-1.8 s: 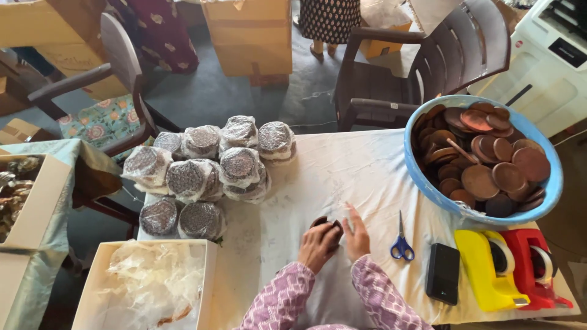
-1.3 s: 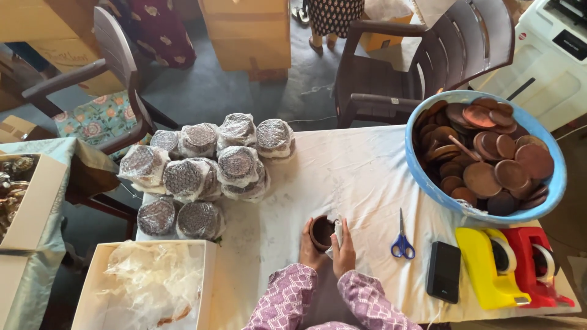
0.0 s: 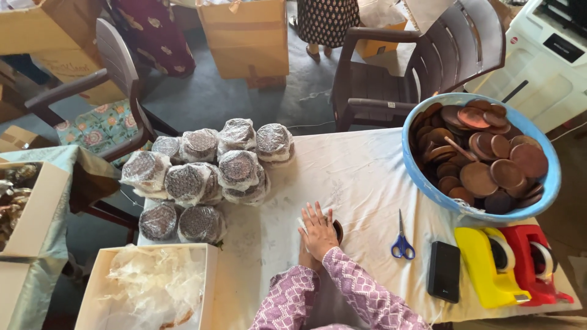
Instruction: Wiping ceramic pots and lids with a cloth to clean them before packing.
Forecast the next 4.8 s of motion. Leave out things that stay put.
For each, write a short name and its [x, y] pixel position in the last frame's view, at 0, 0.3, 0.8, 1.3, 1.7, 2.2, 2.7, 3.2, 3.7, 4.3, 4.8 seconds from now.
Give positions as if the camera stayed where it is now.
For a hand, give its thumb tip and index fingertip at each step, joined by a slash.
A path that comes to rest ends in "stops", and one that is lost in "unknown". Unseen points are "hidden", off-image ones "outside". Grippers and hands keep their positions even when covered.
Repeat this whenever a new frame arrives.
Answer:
brown ceramic pot: [330, 234] [327, 233] [330, 236] [326, 236] [330, 228] [340, 236] [338, 239] [346, 239] [338, 232] [329, 246] [336, 239]
white wiping cloth: [310, 229] [308, 242] [308, 235] [307, 216] [358, 213] [351, 222] [335, 214] [360, 230] [330, 233] [329, 240] [325, 243]
left hand: [328, 243]/[322, 223] [328, 242]/[320, 223] [328, 251]/[316, 228] [334, 253]/[305, 228] [339, 239]/[334, 235] [328, 226]/[336, 229] [327, 227]/[337, 234] [330, 229]/[341, 230] [317, 230]/[326, 233] [336, 262]/[321, 231] [328, 250]/[314, 237]
right hand: [300, 229]/[304, 208] [307, 252]/[307, 228] [303, 243]/[300, 223] [303, 218]/[299, 208] [365, 198]/[355, 196] [333, 226]/[336, 216] [324, 212]/[331, 212] [360, 220]/[350, 219] [325, 242]/[323, 222] [327, 233]/[326, 213] [316, 254]/[321, 227]

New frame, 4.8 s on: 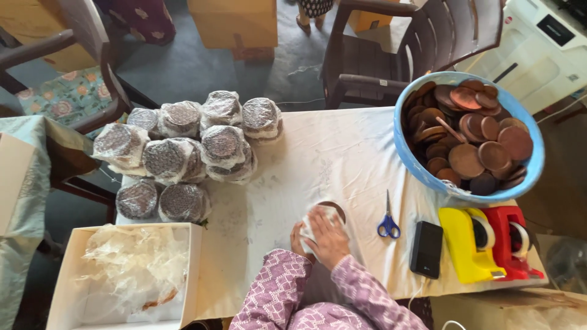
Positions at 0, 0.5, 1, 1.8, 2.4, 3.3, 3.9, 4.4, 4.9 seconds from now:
brown ceramic pot: [325, 223] [328, 227] [321, 227] [322, 227] [324, 228] [325, 230] [320, 236] [322, 233] hidden
white wiping cloth: [315, 227] [315, 211] [322, 216] [310, 208] [318, 208] [322, 213] [318, 213] [325, 212] [324, 214]
left hand: [316, 234]/[303, 221] [324, 243]/[306, 225] [327, 243]/[310, 217] [326, 240]/[307, 221] [331, 242]/[311, 218] [331, 244]/[313, 217] [328, 245]/[307, 225] stops
right hand: [305, 238]/[311, 211] [302, 211]/[311, 187] [320, 207]/[329, 188] [300, 203]/[311, 180] [314, 205]/[326, 183] [320, 205]/[334, 184] [305, 211]/[322, 188] [305, 223]/[318, 196] [307, 224]/[319, 197]

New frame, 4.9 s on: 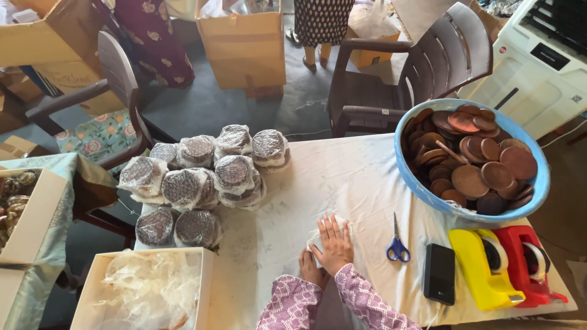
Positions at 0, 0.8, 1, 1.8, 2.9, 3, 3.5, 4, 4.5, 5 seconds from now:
white wiping cloth: [326, 234] [327, 233] [328, 235] [322, 243] [315, 243] [321, 249] [325, 247] [320, 238] stops
left hand: [328, 269]/[310, 246] [330, 271]/[314, 250] [329, 273]/[315, 249] [330, 260]/[316, 240] [304, 257]/[304, 244] [306, 248]/[311, 238] [334, 262]/[318, 238] [335, 261]/[325, 244] [333, 263]/[327, 249] [319, 250]/[321, 237]
right hand: [310, 244]/[320, 217] [310, 249]/[318, 219] [311, 251]/[318, 222] [310, 261]/[311, 235] [302, 263]/[303, 236] [312, 265]/[313, 238] [309, 267]/[311, 239] [304, 246]/[316, 219] [303, 236]/[316, 211] [313, 239]/[322, 214]

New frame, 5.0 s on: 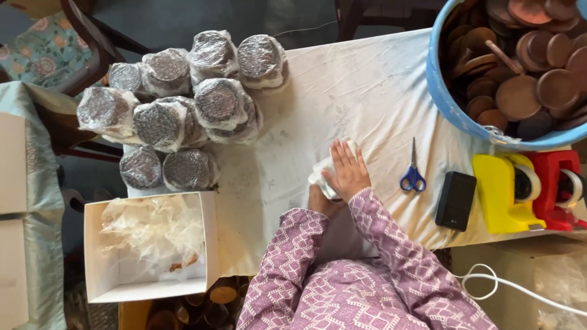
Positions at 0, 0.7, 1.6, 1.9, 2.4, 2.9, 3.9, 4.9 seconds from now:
brown ceramic pot: hidden [345, 181] [351, 180] [345, 184] [348, 180] [350, 182] [337, 185] [343, 166]
white wiping cloth: [329, 171] [326, 172] [383, 182] [367, 175] [332, 166] [364, 205] [364, 197] [357, 174]
left hand: [330, 180]/[333, 166] [356, 166]/[336, 151] [359, 200]/[345, 155] [352, 204]/[325, 172] [345, 200]/[326, 172] [351, 213]/[334, 171] [324, 183]/[316, 176] [324, 186]/[309, 167]
right hand: [323, 172]/[334, 143] [301, 193]/[309, 158] [396, 166]/[375, 163] [375, 171]/[373, 165] [319, 168]/[326, 165] [365, 211]/[355, 197] [364, 185]/[356, 184] [362, 167]/[370, 156]

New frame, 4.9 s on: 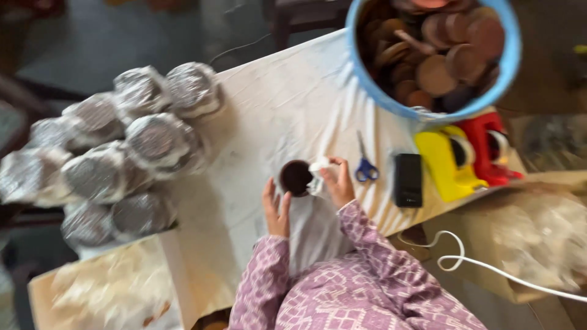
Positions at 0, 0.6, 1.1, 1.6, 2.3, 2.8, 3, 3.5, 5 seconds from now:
white wiping cloth: [318, 177] [306, 211] [307, 216] [293, 218] [319, 227] [327, 222] [323, 222] [330, 218] [313, 213]
left hand: [289, 196]/[271, 180] [296, 218]/[290, 206] [248, 226]/[246, 219] [301, 236]/[291, 213] [316, 240]/[315, 225] [325, 232]/[322, 217] [324, 231]/[320, 216] [330, 229]/[328, 217] [315, 219]/[310, 206]
right hand: [321, 170]/[328, 156] [314, 220]/[306, 200] [311, 224]/[310, 213] [308, 225]/[302, 215] [328, 246]/[334, 231] [338, 240]/[343, 222] [337, 240]/[341, 221] [341, 237]/[344, 220] [404, 95]/[414, 86]

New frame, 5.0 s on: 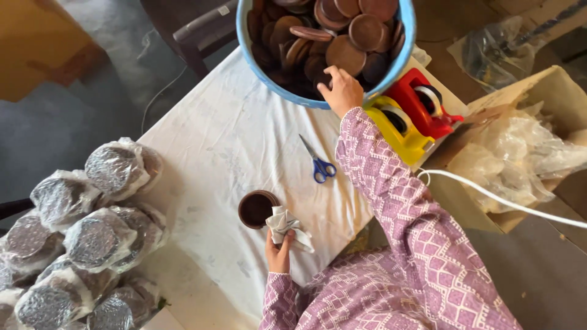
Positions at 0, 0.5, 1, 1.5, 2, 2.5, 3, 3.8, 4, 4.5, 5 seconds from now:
white wiping cloth: [286, 226] [288, 225] [286, 226] [277, 231] [325, 209] [349, 199] [309, 204] [304, 209] [306, 208] [321, 191] [310, 195]
small brown ceramic lid: [338, 84] [330, 82] [338, 86] [311, 199] [310, 193] [309, 197] [293, 210] [291, 199] [290, 195] [304, 201] hidden
left hand: [289, 232]/[281, 220] [291, 230]/[283, 219] [289, 231]/[281, 219] [281, 235]/[272, 225] [329, 231]/[315, 210] [310, 198]/[296, 175] [274, 215]/[298, 198] [287, 205]/[305, 186] [267, 206]/[286, 177] [305, 192]/[298, 183] [276, 200]/[295, 179]
right hand: [320, 83]/[325, 71] [320, 92]/[327, 73] [337, 87]/[339, 76] [319, 206]/[307, 200] [324, 214]/[322, 202] [360, 197]/[353, 193] [316, 225]/[307, 213] [316, 228]/[301, 215] [318, 233]/[306, 218] [330, 186]/[314, 176] [317, 221]/[303, 198]

